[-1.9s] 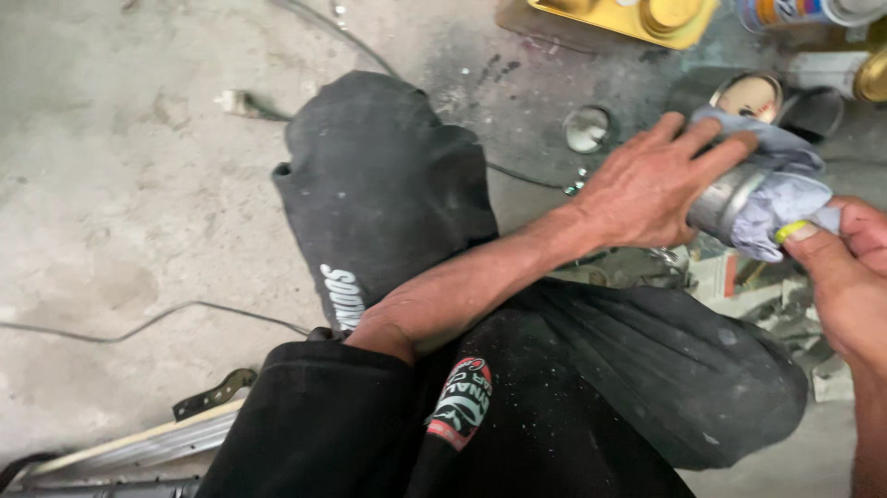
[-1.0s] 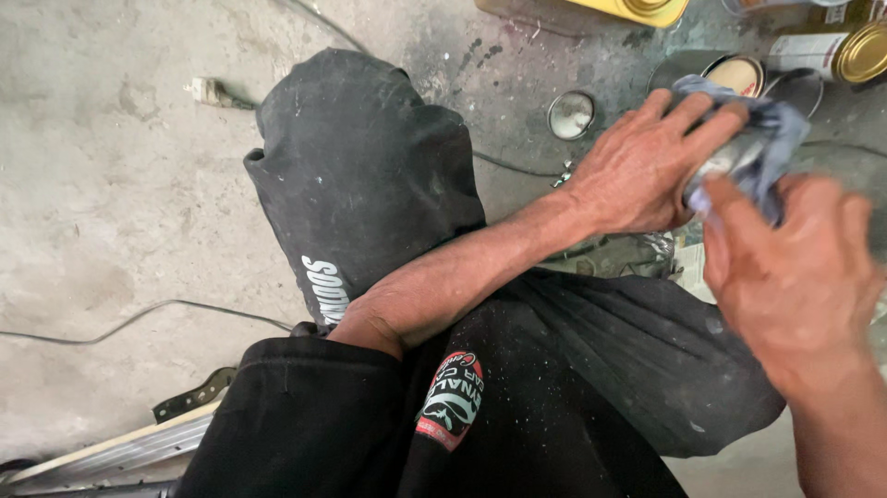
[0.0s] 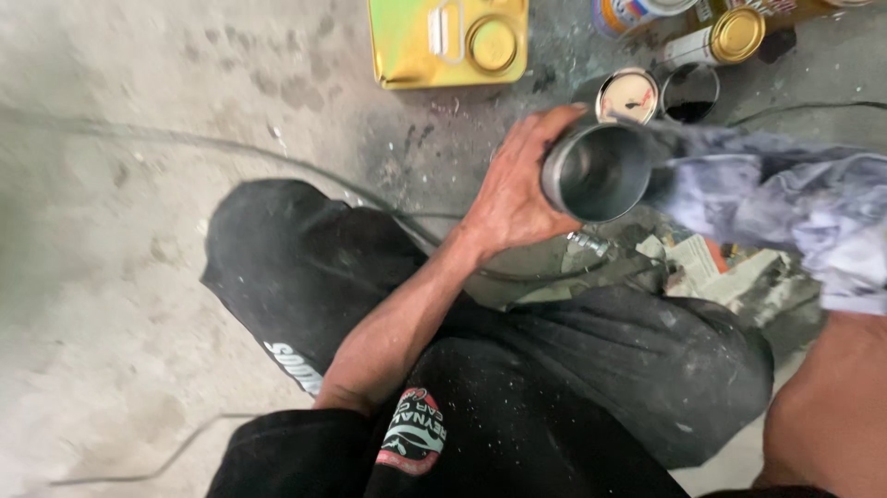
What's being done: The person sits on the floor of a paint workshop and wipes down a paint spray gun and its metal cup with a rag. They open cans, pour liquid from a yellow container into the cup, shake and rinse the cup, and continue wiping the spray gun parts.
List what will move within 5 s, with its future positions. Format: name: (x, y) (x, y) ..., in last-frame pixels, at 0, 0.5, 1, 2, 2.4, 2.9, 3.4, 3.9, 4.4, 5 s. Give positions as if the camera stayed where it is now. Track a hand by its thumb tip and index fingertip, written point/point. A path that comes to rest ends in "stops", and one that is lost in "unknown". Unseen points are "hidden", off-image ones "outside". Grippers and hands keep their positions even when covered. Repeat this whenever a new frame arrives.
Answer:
paint spray gun with metal cup: (596, 177) (874, 229) (621, 164) (716, 101) outside (814, 204) (765, 187) (758, 186) stops
grey-blue rag: (769, 201) (585, 111) (529, 179) (604, 174) (731, 289) (705, 289) (695, 296) (700, 283) (652, 226) (644, 195)
round metal cup lid: (508, 163) (508, 163) (508, 163) (508, 163) (508, 163) (508, 163) (508, 163) (506, 176) (630, 212) (649, 163)
left hand: (589, 217)/(574, 114) (541, 228)/(503, 116) (514, 192)/(472, 65) (545, 144)/(496, 57) (629, 246)/(644, 171) (636, 248)/(642, 184) (599, 220)/(600, 179) (484, 204)/(503, 150) (594, 238)/(616, 180) (640, 187)/(650, 144)
right hand: (836, 196)/(837, 155) (602, 133)/(583, 93) (539, 166)/(525, 146) (629, 176)/(618, 160) (766, 300)/(751, 280) (753, 311)/(749, 299) (732, 312)/(721, 307) (729, 293)/(719, 285) (656, 241)/(661, 233) (645, 208)/(649, 178)

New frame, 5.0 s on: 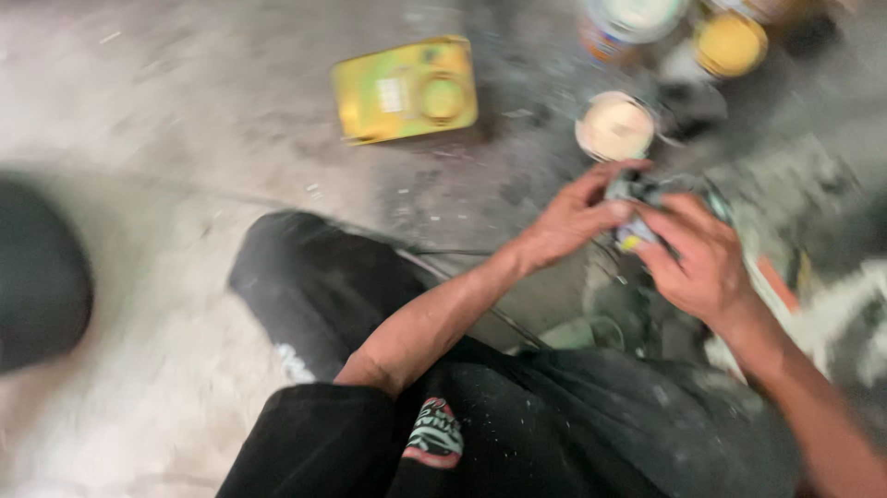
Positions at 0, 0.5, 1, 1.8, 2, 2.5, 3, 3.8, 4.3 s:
grey-blue rag: (638, 224) (580, 224) (572, 133) (582, 170) (605, 185) (681, 169) (616, 128) (697, 144) (607, 192)
round metal cup lid: (622, 191) (538, 165) (540, 156) (558, 175) (555, 175) (531, 157) (558, 161) (556, 157) (575, 173)
left hand: (634, 215)/(648, 168) (565, 195)/(576, 121) (536, 153)/(577, 133) (548, 149)/(587, 132) (541, 144)/(585, 117) (552, 142)/(576, 86) (577, 173)/(592, 98) (529, 165)/(571, 81) (583, 200)/(585, 91)
right hand: (642, 238)/(639, 206) (570, 195)/(584, 174) (572, 181)/(571, 155) (584, 209)/(576, 180) (626, 168)/(644, 158) (720, 144)/(741, 137) (596, 163)/(623, 127) (695, 169)/(726, 139) (621, 170)/(620, 142)

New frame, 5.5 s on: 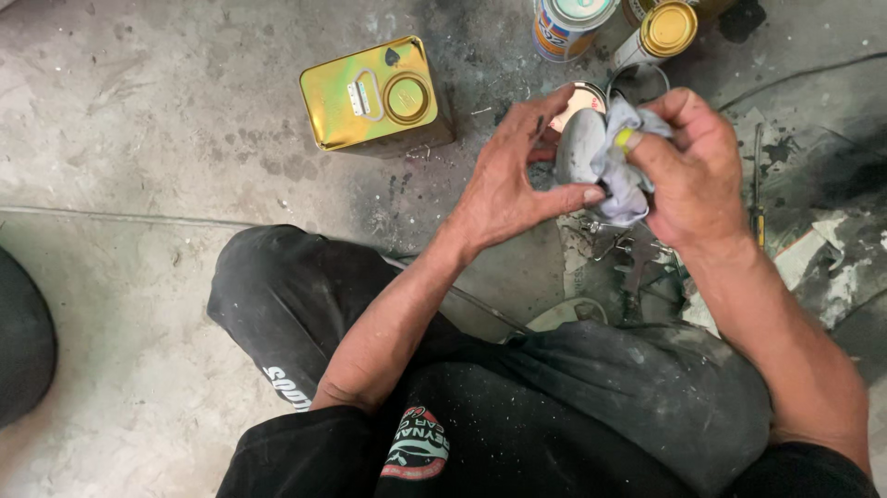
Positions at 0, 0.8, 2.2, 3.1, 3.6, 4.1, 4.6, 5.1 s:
grey-blue rag: (626, 163) (623, 177) (616, 186) (609, 212) (632, 178) (659, 123) (607, 160) (580, 179)
round metal cup lid: (581, 152) (587, 181) (570, 186) (579, 161) (593, 185) (558, 152) (544, 166) (512, 138)
left hand: (593, 205)/(572, 90) (587, 216)/(606, 119) (582, 223)/(603, 133) (576, 203)/(592, 110) (585, 228)/(608, 138) (527, 189)/(569, 98) (508, 115)/(575, 121) (462, 89)/(535, 73)
right hand: (630, 138)/(643, 121) (635, 133)/(648, 117) (636, 148)/(646, 129) (609, 179)/(605, 169) (630, 141)/(642, 139) (684, 128)/(704, 76) (608, 158)/(606, 128) (605, 178)/(598, 159)

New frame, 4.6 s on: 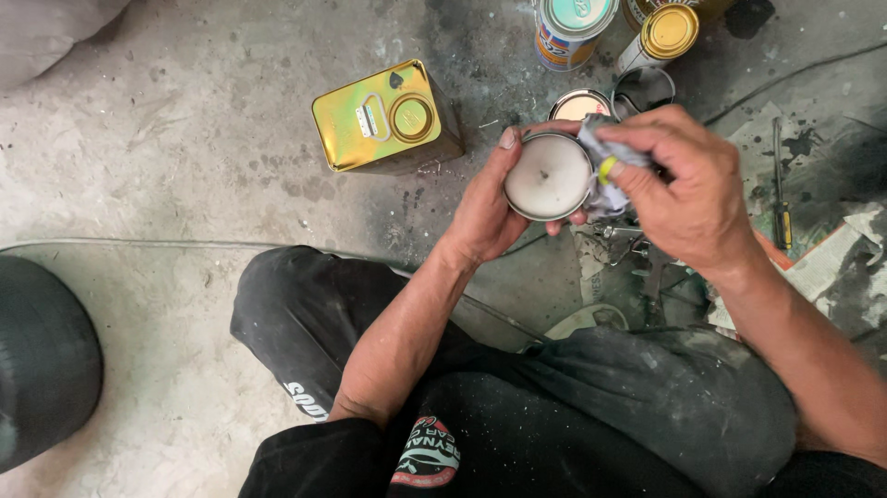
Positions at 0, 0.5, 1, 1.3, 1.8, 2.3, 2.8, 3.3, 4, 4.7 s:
grey-blue rag: (610, 166) (584, 186) (570, 148) (582, 152) (721, 89) (626, 140) (652, 153) (587, 169) (630, 166) (649, 162)
round metal cup lid: (547, 176) (514, 150) (546, 150) (558, 154) (561, 159) (569, 137) (571, 137) (574, 148) (569, 152) (604, 184)
left hand: (508, 128)/(576, 130) (462, 107)/(533, 86) (518, 126)/(561, 96) (528, 130)/(570, 100) (530, 126)/(565, 112) (528, 107)/(590, 85) (536, 114)/(589, 93) (547, 129)/(604, 116) (566, 181)/(576, 110) (636, 250)/(603, 110)
right hand: (611, 164)/(606, 135) (609, 184)/(601, 165) (586, 181)/(575, 143) (600, 153)/(616, 131) (812, 94)/(810, 61) (656, 184)/(655, 133) (667, 160)/(683, 129) (586, 213)/(568, 175) (635, 176)/(635, 163) (651, 160)/(644, 141)

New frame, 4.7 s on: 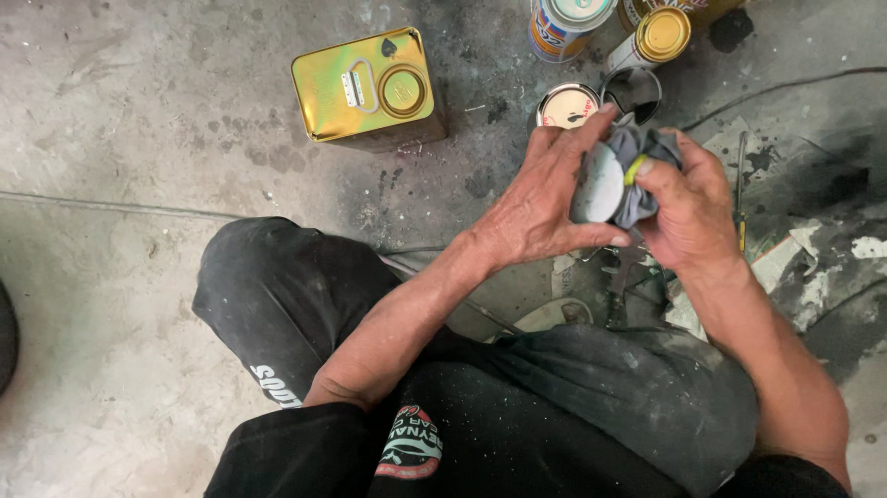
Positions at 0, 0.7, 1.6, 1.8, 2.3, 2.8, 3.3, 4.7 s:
grey-blue rag: (640, 166) (626, 155) (622, 165) (625, 172) (611, 180) (652, 161) (623, 193) (601, 318)
round metal cup lid: (599, 184) (593, 181) (596, 212) (595, 211) (587, 201) (593, 176) (578, 177) (543, 141)
left hand: (622, 251)/(607, 109) (603, 216)/(601, 106) (606, 245)/(640, 133) (601, 240)/(634, 134) (599, 233)/(622, 124) (602, 225)/(588, 107) (589, 214)/(579, 111) (553, 181)/(518, 115)
right hand: (643, 165)/(637, 145) (628, 183)/(636, 153) (611, 186)/(625, 173) (611, 180)/(629, 170) (611, 185)/(621, 168) (636, 160)/(656, 158) (620, 190)/(632, 174) (616, 294)/(616, 292)

